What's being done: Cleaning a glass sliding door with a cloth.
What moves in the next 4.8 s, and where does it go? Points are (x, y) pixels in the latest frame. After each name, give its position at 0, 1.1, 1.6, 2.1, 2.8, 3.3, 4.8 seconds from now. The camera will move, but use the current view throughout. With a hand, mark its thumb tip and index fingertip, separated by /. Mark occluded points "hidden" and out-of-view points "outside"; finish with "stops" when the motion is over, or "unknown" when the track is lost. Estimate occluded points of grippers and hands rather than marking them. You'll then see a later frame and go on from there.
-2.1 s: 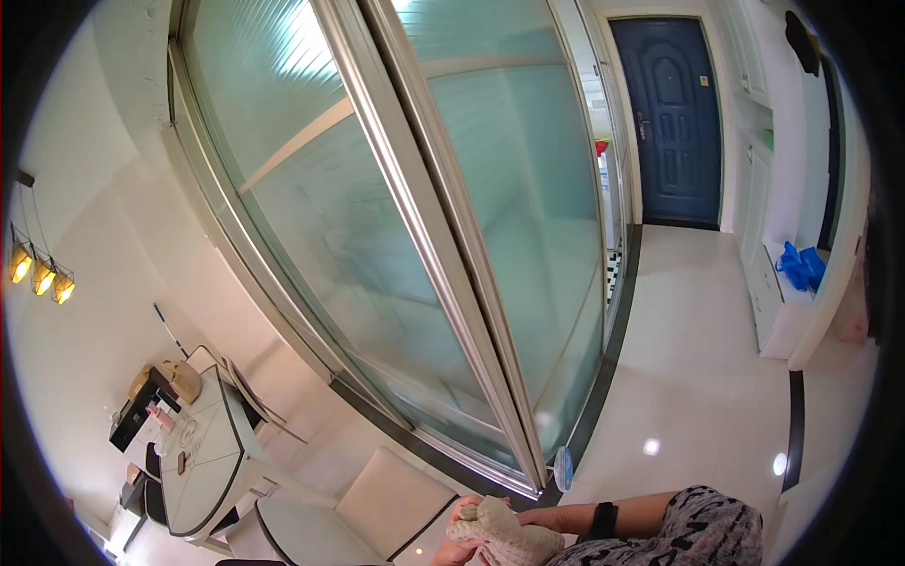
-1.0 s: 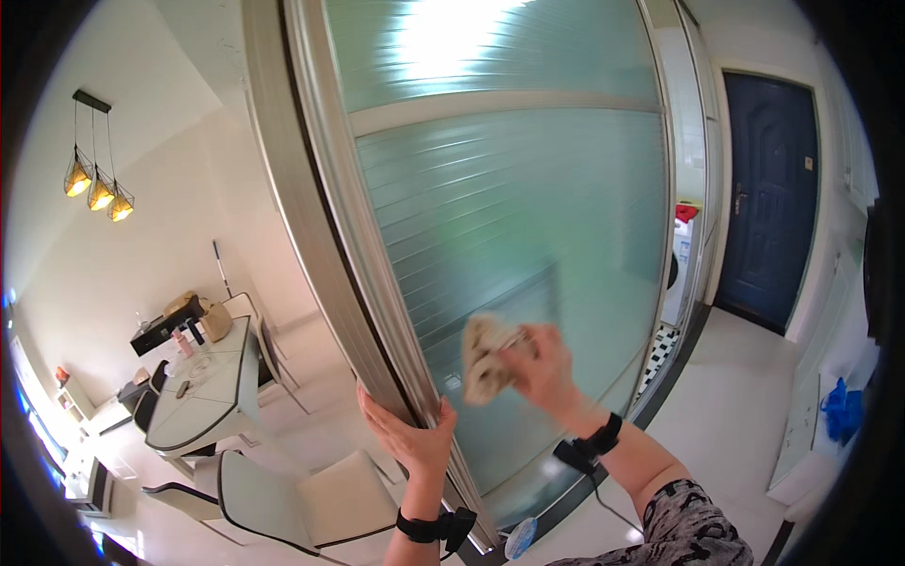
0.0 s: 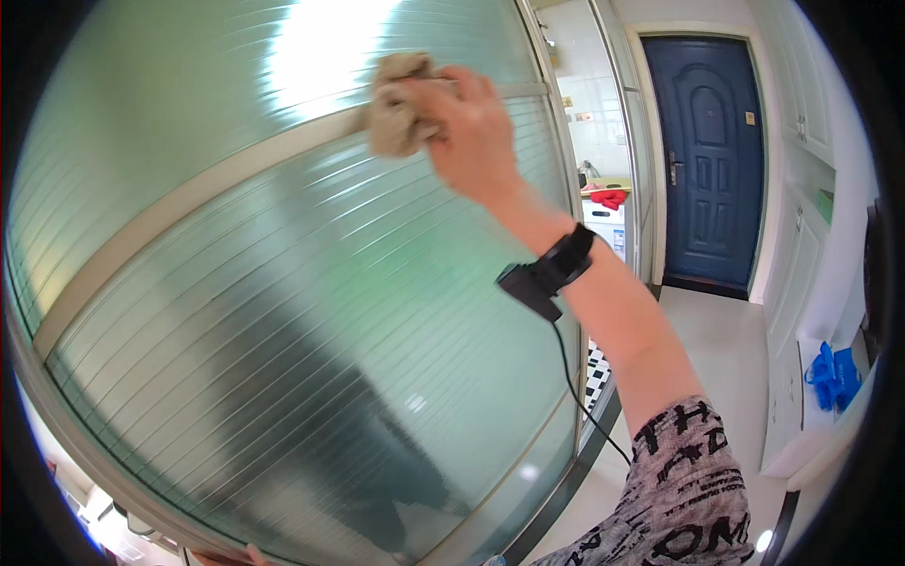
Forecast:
beige cleaning cloth: (403, 106) (268, 163) (136, 363) (417, 215) (557, 239) (225, 391) (583, 305)
left hand: (249, 544)/(192, 550) (260, 531)/(191, 531) (282, 497)/(207, 501) (240, 524)/(191, 524) (219, 537)/(168, 534) (201, 490)/(157, 486) outside/(155, 565)
right hand: (437, 124)/(402, 92) (290, 182)/(288, 127) (175, 383)/(146, 351) (445, 225)/(426, 195) (557, 226)/(565, 205) (250, 422)/(220, 348) (593, 301)/(595, 279)

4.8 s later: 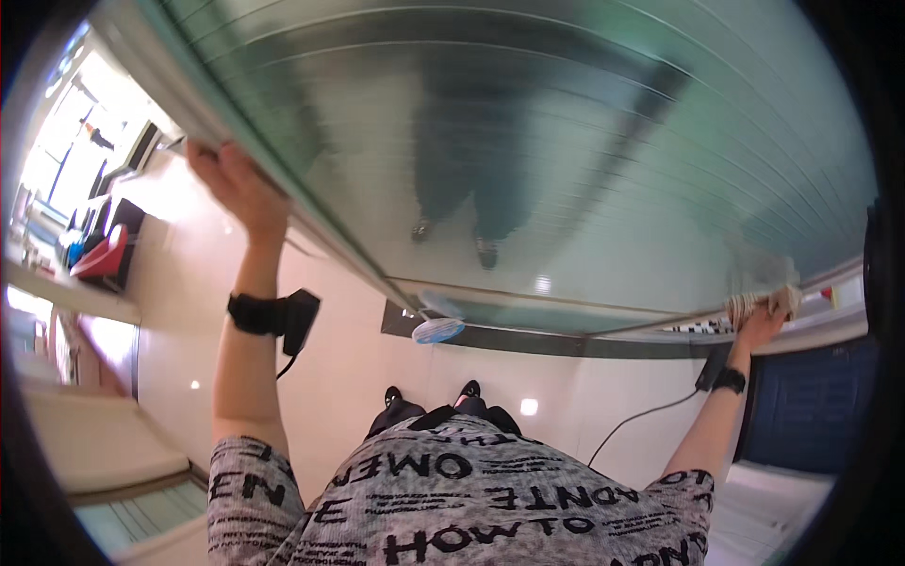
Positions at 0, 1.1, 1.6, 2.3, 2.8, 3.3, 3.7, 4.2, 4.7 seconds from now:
beige cleaning cloth: (761, 293) (378, 366) (288, 369) (249, 369) (233, 255) (256, 232) (273, 215) hidden hidden
left hand: (227, 143)/(200, 129) (372, 346)/(371, 320) (271, 353)/(276, 342) (250, 369)/(250, 369) (240, 243)/(244, 247) (272, 182)/(274, 189) (272, 187)/(273, 195) (240, 261)/(238, 264) (255, 201)/(255, 208)
right hand: (767, 302)/(782, 296) (381, 358)/(375, 343) (294, 348)/(295, 337) (281, 220)/(283, 229) (277, 198)/(278, 203) (274, 204)/(280, 211) (292, 249)/(293, 255) (284, 268)/(282, 278) (268, 212)/(253, 217)

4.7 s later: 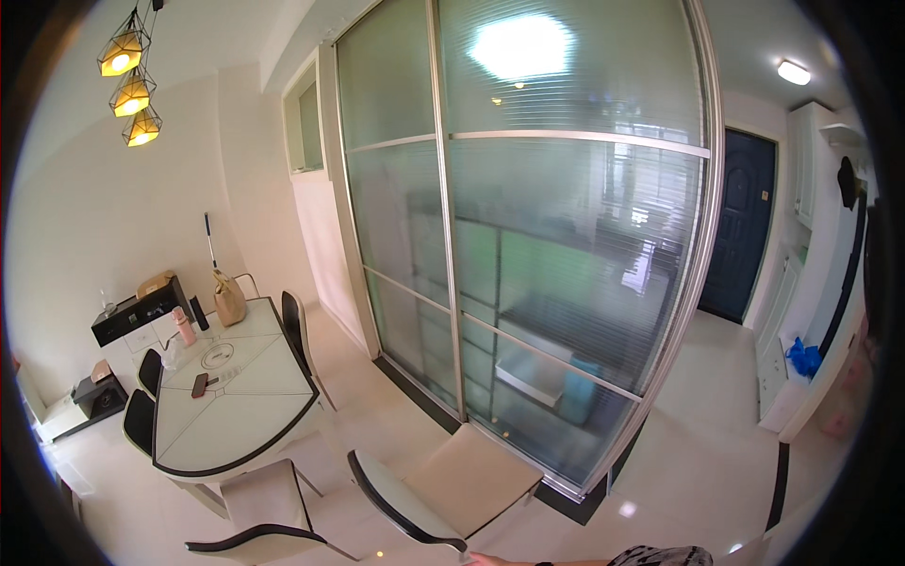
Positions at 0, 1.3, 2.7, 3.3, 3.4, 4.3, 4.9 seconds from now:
white chair with black trim: (445, 495) (453, 509) (535, 543) (521, 540) (522, 541) outside outside
right hand: (470, 551)/outside (466, 558)/(454, 563) (605, 562)/outside (598, 551)/(593, 557) (599, 551)/(593, 559) outside (651, 565)/outside

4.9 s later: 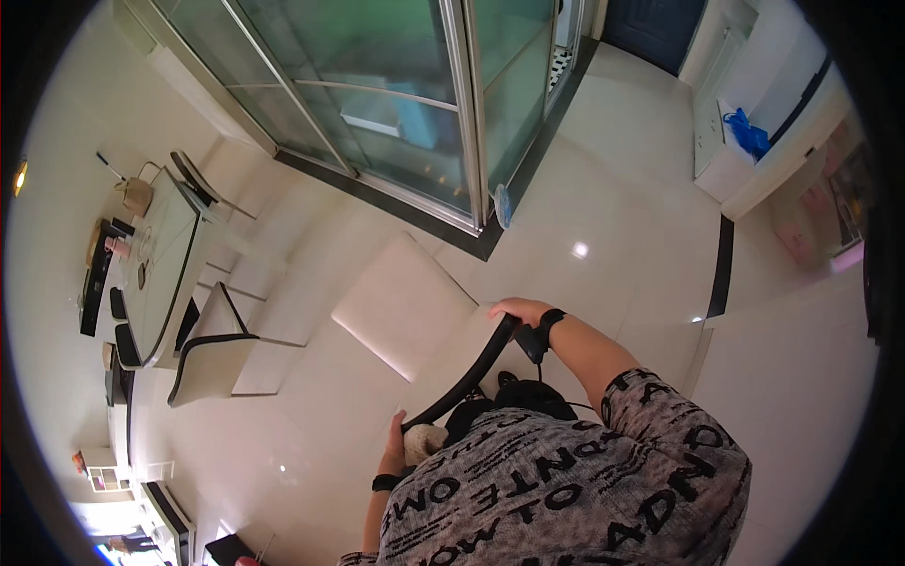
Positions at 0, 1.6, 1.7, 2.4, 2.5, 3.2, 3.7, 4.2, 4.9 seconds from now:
beige cleaning cloth: (423, 443) (478, 369) (484, 366) (572, 301) (576, 290) (592, 233) (633, 235) (646, 268) (677, 225)
white chair with black trim: (421, 328) (570, 322) (576, 319) (636, 240) (634, 231) (614, 161) (618, 159) (622, 177) (641, 147)
left hand: (402, 416)/(425, 423) (487, 328)/(496, 339) (496, 325)/(500, 335) (581, 252)/(575, 274) (580, 243)/(574, 266) (576, 197)/(584, 213) (610, 203)/(615, 219) (619, 238)/(619, 253) (652, 203)/(654, 217)
right hand: (491, 312)/(495, 320) (609, 431)/(610, 409) (615, 430)/(615, 407) (694, 319)/(689, 323) (694, 309)/(689, 313) (683, 200)/(681, 205) (686, 188)/(678, 190) (692, 195)/(689, 203) (690, 142)/(690, 149)

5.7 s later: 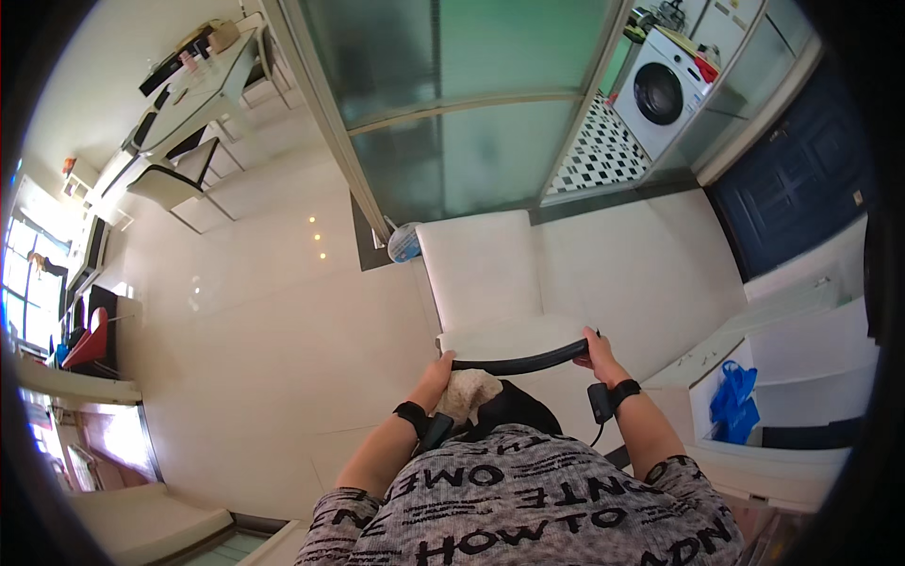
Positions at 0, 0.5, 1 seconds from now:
beige cleaning cloth: (468, 393) (461, 385) (554, 408)
white chair with black trim: (491, 294) (497, 297) (530, 300)
left hand: (451, 352)/(454, 366) (435, 350)/(448, 359) (537, 367)/(553, 366)
right hand: (585, 328)/(581, 339) (577, 324)/(571, 340) (620, 346)/(603, 349)

